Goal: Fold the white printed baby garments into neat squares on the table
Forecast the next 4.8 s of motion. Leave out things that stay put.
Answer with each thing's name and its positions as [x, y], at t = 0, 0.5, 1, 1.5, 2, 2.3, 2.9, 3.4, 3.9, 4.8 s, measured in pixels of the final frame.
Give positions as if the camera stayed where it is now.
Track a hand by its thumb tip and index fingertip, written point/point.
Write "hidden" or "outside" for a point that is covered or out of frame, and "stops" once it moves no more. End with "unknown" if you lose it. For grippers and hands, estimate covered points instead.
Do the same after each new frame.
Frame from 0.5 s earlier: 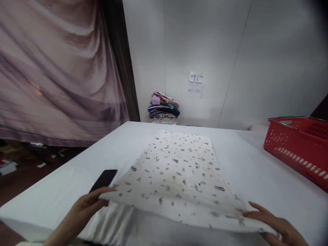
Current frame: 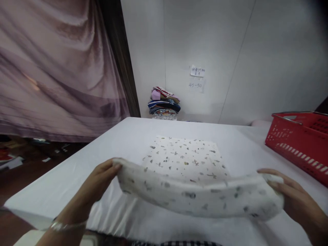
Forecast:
white printed baby cloth: [190, 181] [188, 162] [188, 157] [186, 154] [185, 156] [185, 156] [186, 158] [179, 156] [180, 154] [181, 153]
left hand: [121, 164]/[124, 164] [155, 133]/[155, 137] [157, 134]/[157, 137] [163, 138]/[160, 133] [167, 143]/[163, 139] [165, 162]/[164, 153] [145, 160]/[143, 158] [142, 157]/[136, 157] [202, 168]/[199, 160] [212, 161]/[211, 160]
right hand: [259, 174]/[251, 165] [217, 141]/[217, 140] [214, 138]/[214, 137] [209, 139]/[212, 133] [201, 147]/[202, 142] [208, 160]/[209, 152] [225, 166]/[229, 161] [224, 169]/[227, 165] [229, 170]/[227, 166] [226, 170]/[220, 168]

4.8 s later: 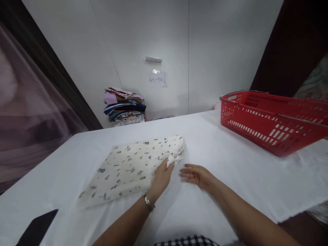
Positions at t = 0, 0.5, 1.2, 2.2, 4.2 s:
white printed baby cloth: [134, 168] [135, 166] [151, 167] [151, 171] [160, 168]
left hand: [173, 163]/[175, 160] [154, 162]/[153, 156] [99, 179]/[94, 182] [95, 182]/[91, 187] [80, 208]/[78, 207]
right hand: [188, 166]/[185, 164] [186, 161]/[182, 163] [183, 169]/[181, 168] [184, 177]/[182, 178] unknown

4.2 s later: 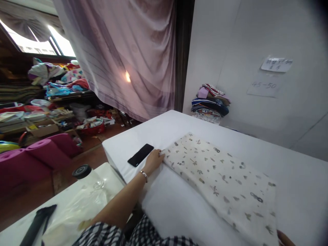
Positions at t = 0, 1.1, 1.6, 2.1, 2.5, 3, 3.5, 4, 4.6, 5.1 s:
white printed baby cloth: [223, 181] [219, 183] [214, 178] [206, 171] [210, 171] [212, 173] stops
left hand: [164, 154]/[162, 152] [165, 153]/[164, 150] [163, 152]/[163, 151] [163, 150]/[162, 150] [211, 158]/[209, 149] [226, 158]/[220, 148] [220, 160]/[215, 150] [219, 156]/[215, 147] [200, 136]/[198, 133] [187, 140]/[184, 136]

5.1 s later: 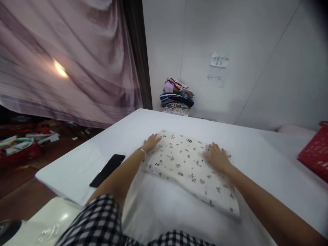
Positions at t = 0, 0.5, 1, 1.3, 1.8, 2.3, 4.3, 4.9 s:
white printed baby cloth: [189, 167] [189, 167] [189, 167] [189, 167] [189, 167] [189, 167] [189, 167] [182, 159]
left hand: [161, 139]/[158, 135] [162, 154]/[160, 145] [162, 176]/[174, 170] [161, 175]/[173, 171] [171, 180]/[179, 175] [176, 179]/[177, 165] [157, 152]/[154, 143] [210, 200]/[223, 195]
right hand: [204, 155]/[210, 146] [190, 196]/[191, 175] [201, 198]/[185, 183] [202, 196]/[187, 185] [186, 190]/[176, 180] [184, 163]/[182, 153] [226, 154]/[229, 149] [232, 171]/[229, 176]

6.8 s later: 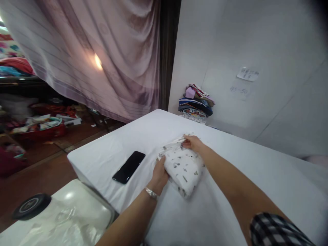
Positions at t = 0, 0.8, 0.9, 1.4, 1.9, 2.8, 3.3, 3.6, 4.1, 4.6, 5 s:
white printed baby cloth: [183, 165] [185, 165] [186, 165] [185, 165] [213, 176] [220, 179] stops
left hand: [168, 156]/[167, 153] [166, 160]/[170, 159] [165, 161]/[170, 160] [164, 167]/[169, 165] [199, 192]/[208, 202] [208, 154]/[206, 154] [216, 140]/[217, 146] [217, 140]/[217, 145] [211, 141]/[212, 145] [210, 136]/[213, 144] [216, 141]/[214, 144]
right hand: [184, 136]/[185, 138] [207, 151]/[211, 146] [208, 150]/[213, 147] [207, 150]/[207, 148] [231, 150]/[232, 145] [226, 161]/[223, 156] [217, 145]/[217, 146] [214, 148]/[215, 146] [214, 148]/[213, 145] [210, 147]/[209, 143] [216, 145]/[214, 139]

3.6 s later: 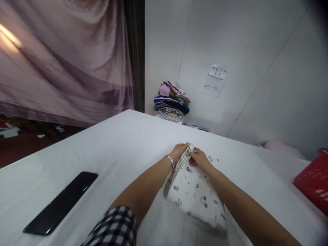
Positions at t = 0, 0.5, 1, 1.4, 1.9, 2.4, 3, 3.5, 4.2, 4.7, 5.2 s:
white printed baby cloth: [195, 188] [195, 188] [193, 187] [194, 188] [196, 185] [195, 186] [193, 186] [195, 185] [195, 182] stops
left hand: [190, 142]/[190, 148] [185, 144]/[186, 149] [183, 138]/[186, 147] [189, 144]/[187, 148] [188, 142]/[190, 148] [175, 189]/[177, 177] [176, 185]/[173, 184] [185, 186]/[180, 167] [185, 190]/[181, 171] stops
right hand: [187, 152]/[189, 149] [187, 153]/[187, 148] [182, 152]/[182, 147] [189, 149]/[188, 142] [187, 143]/[188, 144] [183, 141]/[186, 142] [183, 143]/[186, 143] [181, 145]/[184, 144] [186, 147]/[186, 141] [194, 149]/[193, 145] unknown

